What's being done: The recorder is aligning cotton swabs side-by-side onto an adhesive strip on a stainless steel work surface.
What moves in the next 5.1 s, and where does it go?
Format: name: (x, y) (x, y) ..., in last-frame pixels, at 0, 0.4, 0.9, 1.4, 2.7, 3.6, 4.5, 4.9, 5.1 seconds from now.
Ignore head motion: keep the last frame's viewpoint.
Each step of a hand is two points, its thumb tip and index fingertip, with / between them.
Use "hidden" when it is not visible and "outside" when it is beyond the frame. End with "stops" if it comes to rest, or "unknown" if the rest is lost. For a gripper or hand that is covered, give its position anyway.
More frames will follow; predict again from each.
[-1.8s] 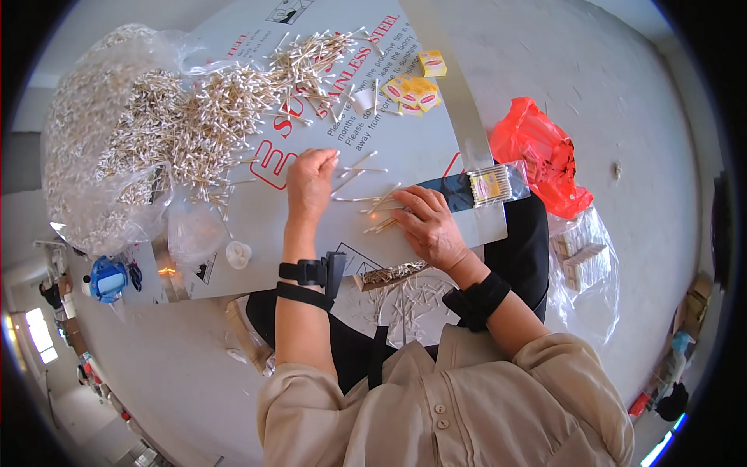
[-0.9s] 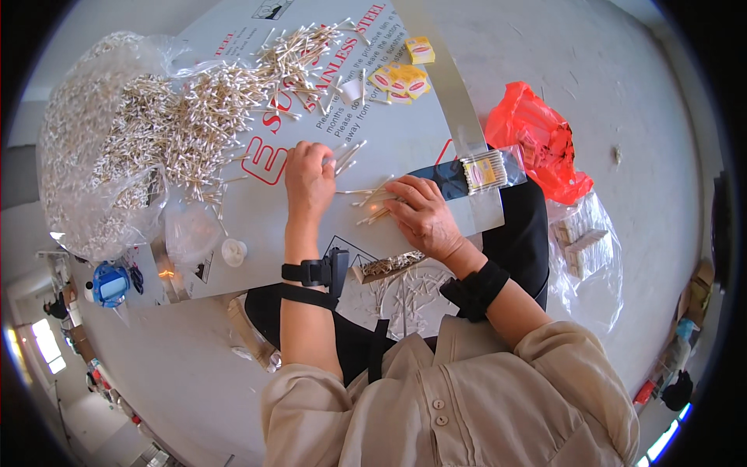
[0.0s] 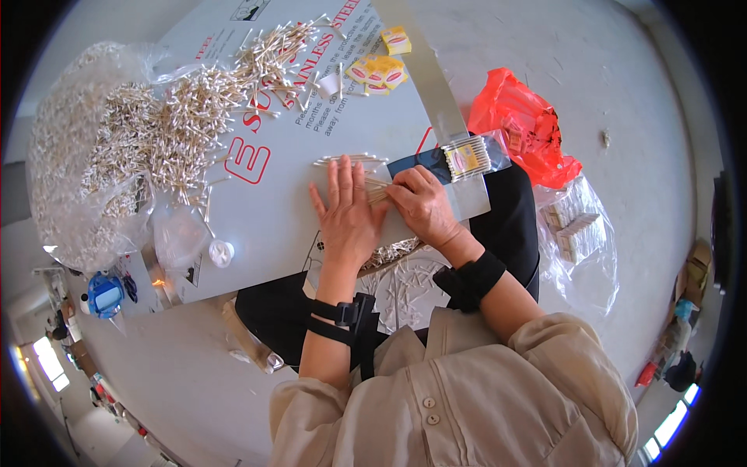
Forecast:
small bunch of cotton swabs: (360, 179) (360, 180) (359, 180) (360, 178) (367, 176) (377, 181) stops
left hand: (377, 200)/(350, 162) (341, 180)/(338, 175) (333, 190)/(335, 189) (319, 175)/(320, 165) (320, 162)/(300, 139) (337, 178)/(325, 151) (347, 166)/(314, 143) (338, 177)/(319, 151) (346, 168)/(333, 145)
right hand: (396, 200)/(394, 192) (395, 207)/(394, 202) (393, 207)/(393, 202) (395, 204)/(399, 195) (410, 165)/(404, 143) (404, 143)/(391, 128) (418, 172)/(411, 149) (419, 141)/(406, 121) (413, 141)/(397, 123)

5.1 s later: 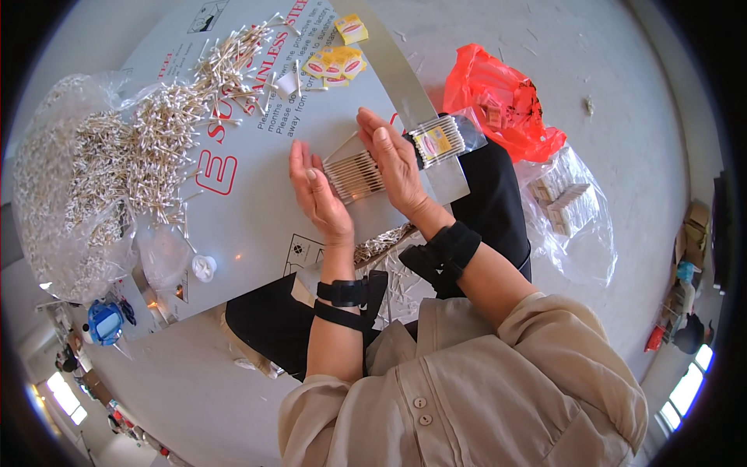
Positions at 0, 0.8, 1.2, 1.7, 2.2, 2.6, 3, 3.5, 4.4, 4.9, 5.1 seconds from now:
left hand: (311, 168)/(298, 145) (345, 164)/(339, 151) (353, 170)/(348, 166) (353, 174)/(349, 174) (351, 171)/(350, 166) (310, 165)/(289, 144) (308, 168)/(301, 148) (337, 184)/(335, 179) (321, 163)/(303, 143) (328, 156)/(328, 141) (344, 164)/(348, 152)
right hand: (379, 131)/(362, 113) (367, 221)/(370, 215) (365, 219)/(370, 213) (369, 214)/(372, 210) (397, 160)/(390, 136) (392, 136)/(382, 114) (375, 136)/(365, 114) (378, 132)/(363, 118) (380, 133)/(364, 119) (394, 134)/(378, 119) (406, 143)/(389, 127)

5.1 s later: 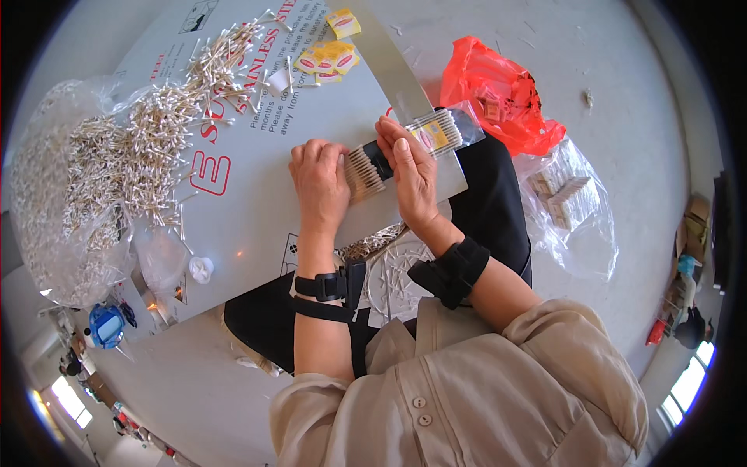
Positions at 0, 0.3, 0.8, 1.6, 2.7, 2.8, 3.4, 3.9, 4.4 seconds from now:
left hand: (340, 161)/(343, 149) (371, 186)/(338, 144) (384, 197)/(346, 152) unknown
right hand: (402, 139)/(384, 122) (394, 148)/(385, 135) (388, 185)/(390, 183) (391, 181)/(387, 176) (396, 187)/(389, 182) (396, 186)/(388, 180) (390, 175)/(384, 167) (387, 172)/(381, 165) (384, 170)/(379, 163)

